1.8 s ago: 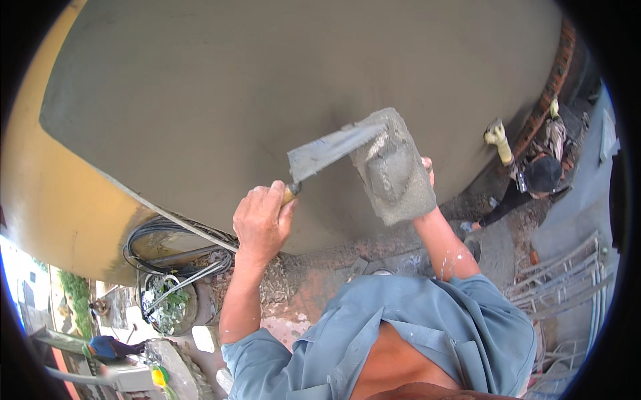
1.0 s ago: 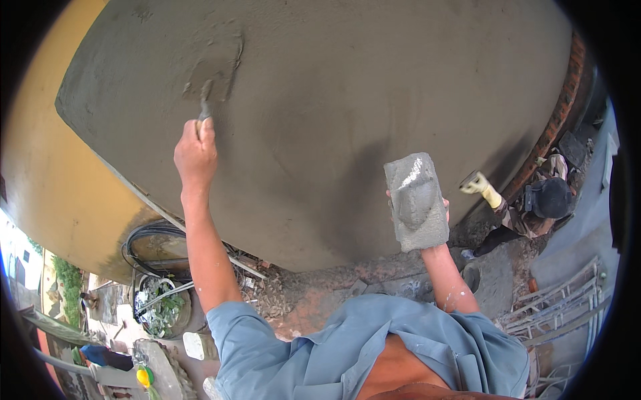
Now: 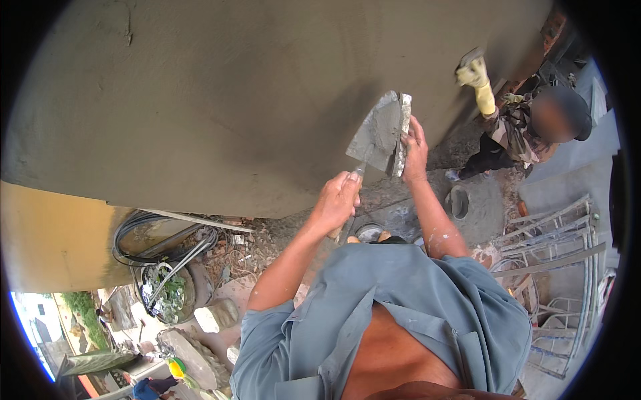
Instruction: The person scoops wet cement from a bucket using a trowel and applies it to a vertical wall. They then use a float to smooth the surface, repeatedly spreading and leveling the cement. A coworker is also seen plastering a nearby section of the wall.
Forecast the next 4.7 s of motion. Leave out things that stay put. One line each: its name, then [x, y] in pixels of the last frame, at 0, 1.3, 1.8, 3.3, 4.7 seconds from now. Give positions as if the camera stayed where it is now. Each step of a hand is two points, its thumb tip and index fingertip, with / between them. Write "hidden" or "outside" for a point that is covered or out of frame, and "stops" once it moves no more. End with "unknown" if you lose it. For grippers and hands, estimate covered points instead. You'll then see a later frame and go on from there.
pointed steel trowel with wooden handle: [373, 145] [378, 120] [324, 105] outside outside
rectangular white plastering float: [401, 135] [404, 135] [414, 127] [451, 158] [453, 159]
left hand: [355, 177]/[356, 188] [384, 183]/[376, 169] [307, 167]/[301, 147] outside outside
right hand: [407, 133]/[407, 115] [426, 138]/[409, 118] [442, 130]/[422, 111] [471, 172]/[459, 145] [467, 170]/[461, 151]

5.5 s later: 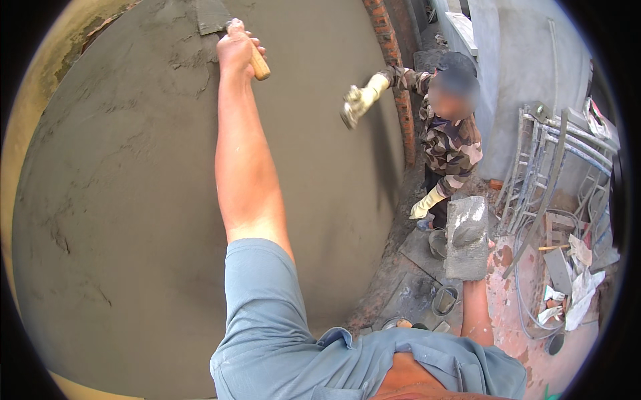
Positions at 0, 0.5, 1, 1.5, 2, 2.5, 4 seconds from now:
pointed steel trowel with wooden handle: [211, 18] [232, 62] outside [386, 221] [387, 111] outside [145, 26]
rectangular white plastering float: [467, 238] [460, 235] [453, 236] [438, 207] [439, 210] [463, 243] [466, 231]
left hand: [238, 21]/[250, 34] [271, 79]/[266, 92] [190, 5]/[190, 29] [378, 279]/[360, 267] [371, 175]/[356, 165] outside/[269, 3] [159, 32]/[174, 42]
right hand: [486, 240]/[472, 227] [481, 235]/[464, 221] [475, 233]/[458, 218] [463, 203]/[448, 193] [467, 205]/[445, 193] [487, 242]/[465, 225] [489, 230]/[466, 216]

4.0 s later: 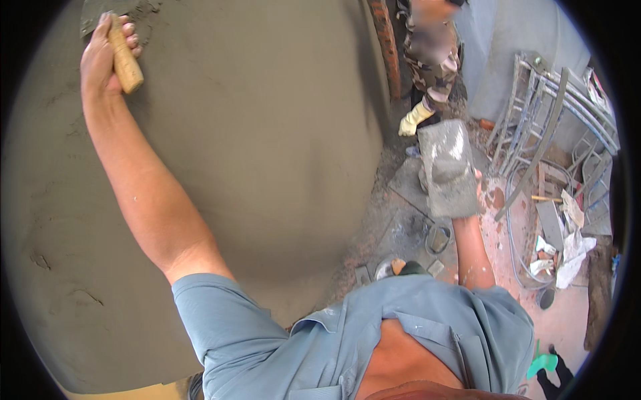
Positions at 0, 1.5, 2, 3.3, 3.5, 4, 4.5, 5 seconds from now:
pointed steel trowel with wooden handle: [96, 15] [355, 220] [335, 256] [253, 365] [215, 376] hidden hidden hidden
rectangular white plastering float: [449, 169] [382, 196] [345, 215] [321, 288] [328, 286] [334, 278] [334, 275] [337, 251]
left hand: [111, 15]/[127, 18] [382, 274]/[373, 270] [340, 289]/[360, 291] outside outside unknown
right hand: [473, 171]/[449, 153] [405, 181]/[382, 178] [352, 220]/[342, 187] [354, 234]/[314, 258] [353, 237]/[314, 268] [361, 241]/[303, 259] [365, 243]/[304, 255] [365, 217]/[322, 230]

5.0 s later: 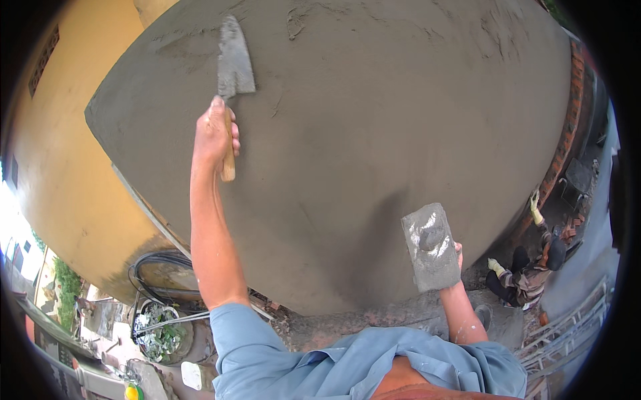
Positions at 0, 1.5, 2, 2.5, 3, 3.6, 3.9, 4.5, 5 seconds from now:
pointed steel trowel with wooden handle: [235, 72] [345, 243] [300, 200] [99, 141] [102, 147] [145, 168] [328, 233] [285, 171] [102, 129]
rectangular white plastering float: [432, 247] [410, 237] [403, 241] [415, 243] [419, 244] [411, 241] [410, 239] [409, 242] [422, 240]
left hand: [217, 97]/[231, 118] [328, 280]/[322, 267] [287, 239]/[275, 224] [105, 163]/[113, 168] [99, 166]/[111, 169] [151, 211]/[156, 203] [311, 273]/[306, 261] [270, 213]/[259, 200] [106, 150]/[107, 157]
right hand: [454, 243]/[435, 232] [432, 229]/[420, 226] [430, 233]/[401, 227] [438, 240]/[419, 227] [440, 239]/[420, 227] [434, 236]/[409, 227] [438, 234]/[424, 228] [436, 237]/[405, 221] [443, 235]/[429, 231]

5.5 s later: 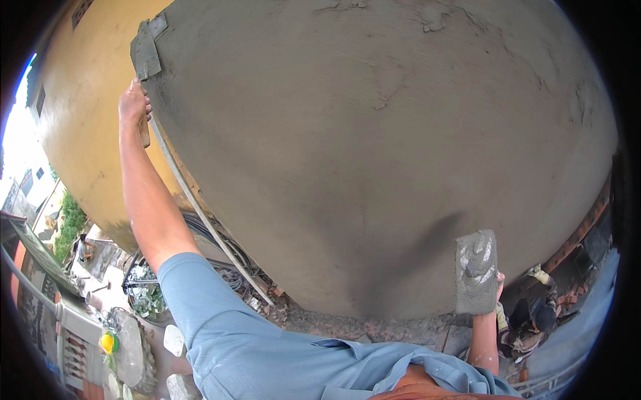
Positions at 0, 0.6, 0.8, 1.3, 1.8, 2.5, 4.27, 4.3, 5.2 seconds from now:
pointed steel trowel with wooden handle: [146, 60] [151, 59] [185, 40] [154, 82] [291, 98] [427, 256] [157, 122] [154, 117] [406, 306]
rectangular white plastering float: [477, 272] [476, 272] [476, 274] [476, 275] [474, 272] [468, 264] [473, 274] [473, 273] [459, 288]
left hand: [137, 77]/[146, 92] [146, 73]/[160, 85] [171, 57]/[183, 74] [148, 94]/[160, 105] [265, 129]/[273, 142] [400, 284]/[399, 272] [159, 135]/[174, 141] [157, 132]/[173, 137] [399, 322]/[398, 325]
right hand: [495, 274]/[485, 264] [494, 275]/[483, 261] [494, 276]/[482, 262] [496, 278]/[483, 262] [493, 271]/[474, 255] [494, 268]/[482, 262] [492, 276]/[481, 265] [493, 275]/[481, 265] [453, 298]/[470, 281]

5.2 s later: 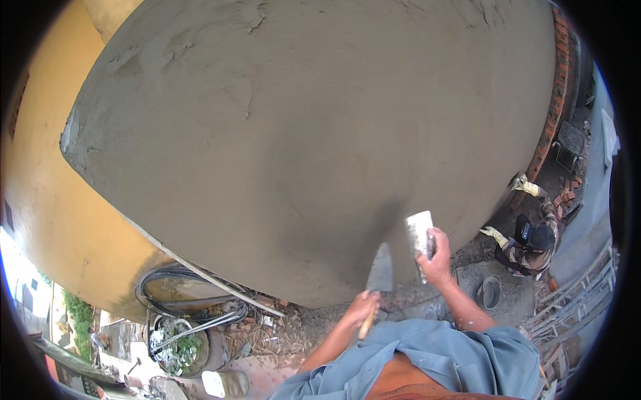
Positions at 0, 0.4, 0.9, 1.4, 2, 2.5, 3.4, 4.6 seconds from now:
pointed steel trowel with wooden handle: [380, 277] [398, 264] [410, 262] [423, 254] [430, 247] [446, 229] [450, 227] [489, 253]
rectangular white plastering float: [421, 243] [420, 255] [429, 260] [433, 268] [438, 267] [435, 269] [428, 258] [96, 180]
left hand: [378, 294]/[379, 297] [393, 282]/[392, 287] [408, 272]/[408, 278] [426, 271]/[425, 269] [436, 261]/[440, 259] [435, 262]/[440, 259] [433, 290]/[420, 258] [107, 177]/[92, 192]
right hand: [419, 255]/[429, 233] [419, 264]/[427, 244] [432, 259]/[433, 250] [434, 270]/[443, 260] [445, 264]/[443, 264] [445, 268]/[437, 257] [430, 262]/[428, 255] [480, 261]/[478, 268]

